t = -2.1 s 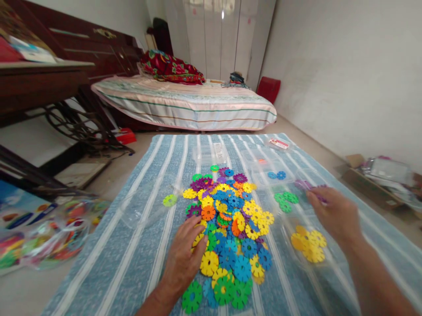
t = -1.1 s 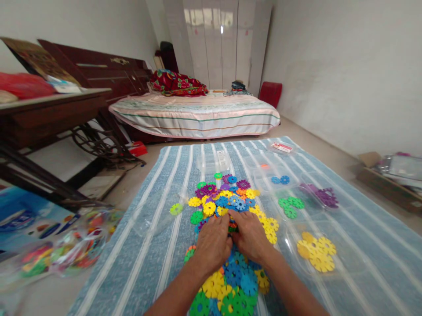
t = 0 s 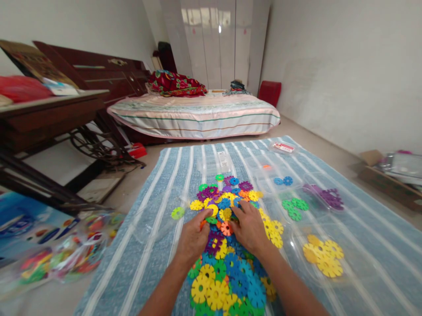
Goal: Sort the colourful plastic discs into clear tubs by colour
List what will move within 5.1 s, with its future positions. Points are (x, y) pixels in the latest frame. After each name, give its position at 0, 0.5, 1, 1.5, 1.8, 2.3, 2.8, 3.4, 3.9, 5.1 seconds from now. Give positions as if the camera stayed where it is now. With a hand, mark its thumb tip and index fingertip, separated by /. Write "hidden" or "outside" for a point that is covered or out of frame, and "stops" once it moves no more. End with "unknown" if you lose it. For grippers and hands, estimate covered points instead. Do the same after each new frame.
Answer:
purple plastic disc: (214, 241) (214, 241) (214, 241) (207, 241) (234, 230) (337, 192) hidden hidden hidden hidden
blue plastic disc: hidden hidden hidden hidden hidden hidden hidden hidden (235, 223) (279, 181)
left hand: (207, 224)/(213, 211) (204, 221)/(206, 208) (203, 222)/(206, 216) (203, 219)/(205, 214) (204, 219)/(205, 214) (206, 220)/(207, 217) (205, 221)/(207, 218) stops
right hand: (234, 221)/(231, 211) (242, 234)/(230, 223) (235, 226)/(230, 223) (210, 253)/(212, 248) (243, 227)/(240, 235) (339, 186)/(339, 187) (240, 231)/(233, 221) (253, 210)/(249, 214) (234, 229)/(235, 223) (270, 182)/(269, 180)

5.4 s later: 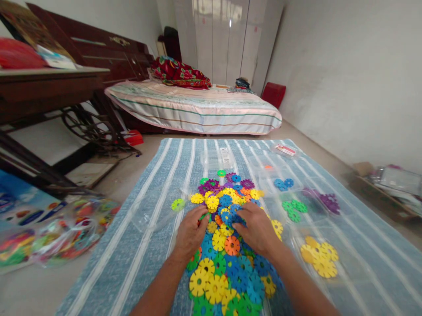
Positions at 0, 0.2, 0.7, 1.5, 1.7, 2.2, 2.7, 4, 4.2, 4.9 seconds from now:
blue plastic disc: hidden (235, 217) (236, 221) (279, 185) hidden hidden hidden hidden hidden hidden
green plastic disc: hidden hidden hidden hidden hidden hidden hidden (235, 225) (234, 226) (273, 180)
right hand: (236, 223)/(237, 220) (232, 229)/(233, 228) (235, 229)/(234, 237) (274, 188)/(275, 185) (258, 221)/(260, 220) (256, 235)/(258, 239) (265, 208)/(269, 221) (240, 232)/(240, 237) (243, 233)/(241, 241) (278, 179)/(276, 179)

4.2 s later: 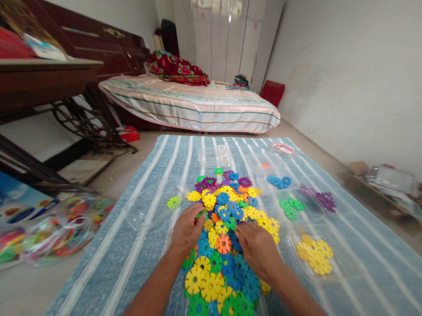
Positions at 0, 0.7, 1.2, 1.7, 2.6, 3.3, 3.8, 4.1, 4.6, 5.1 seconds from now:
green plastic disc: (231, 224) (271, 178) (270, 182) (269, 182) (268, 183) (287, 207) hidden hidden hidden hidden
right hand: (239, 231)/(238, 239) (275, 177)/(274, 178) (237, 226)/(237, 233) (259, 190)/(258, 191) (266, 184)/(267, 178) (282, 210)/(278, 205) (245, 231)/(255, 216) (236, 234)/(235, 220) (245, 234)/(243, 224) (243, 241)/(236, 228)

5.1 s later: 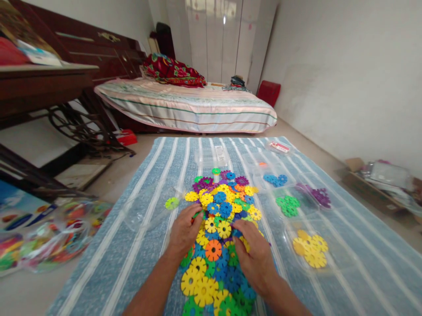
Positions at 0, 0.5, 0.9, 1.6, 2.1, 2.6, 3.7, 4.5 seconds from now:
purple plastic disc: (236, 233) (236, 225) (263, 214) hidden hidden hidden hidden hidden
green plastic disc: hidden hidden hidden hidden hidden hidden (244, 252) (289, 206)
right hand: (239, 238)/(232, 226) (245, 226)/(236, 227) (274, 210)/(268, 208) (264, 225)/(259, 226) (234, 252)/(227, 248) (237, 250)/(241, 253) (239, 241)/(250, 251) (292, 203)/(293, 204)

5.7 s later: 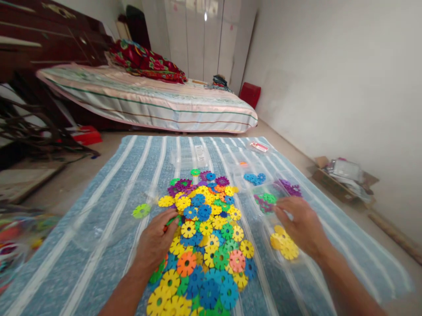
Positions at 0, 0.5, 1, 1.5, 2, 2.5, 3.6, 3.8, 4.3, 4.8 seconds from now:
yellow plastic disc: hidden hidden hidden hidden (224, 226) (270, 230) (267, 241) (267, 241) hidden hidden
yellow plastic disc: hidden hidden hidden hidden hidden hidden (210, 241) (209, 240) (279, 234) hidden
right hand: (276, 207)/(274, 212) (272, 221)/(269, 221) outside/(170, 304) (202, 248)/(199, 234) (223, 234)/(217, 235) (266, 228)/(263, 227) (215, 248)/(210, 247) (218, 248)/(211, 246) (273, 230)/(271, 229) (243, 269)/(238, 263)

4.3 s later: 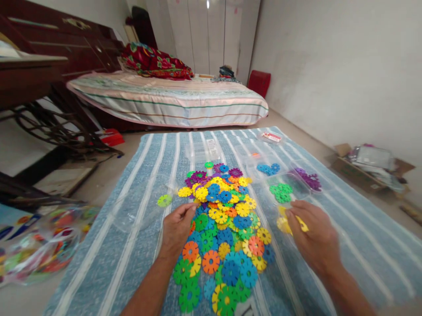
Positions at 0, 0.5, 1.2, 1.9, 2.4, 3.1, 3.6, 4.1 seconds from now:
orange plastic disc: (256, 246) (256, 245) (250, 246) (247, 227) (257, 186) (252, 156) stops
orange plastic disc: hidden hidden hidden hidden hidden (231, 213) (231, 212) (238, 199)
right hand: (288, 216)/(286, 215) (260, 251)/(254, 245) (250, 251)/(244, 242) (251, 227)/(246, 230) (258, 181)/(256, 187) (235, 223)/(234, 227) (232, 217)/(230, 218) (243, 193)/(240, 198)

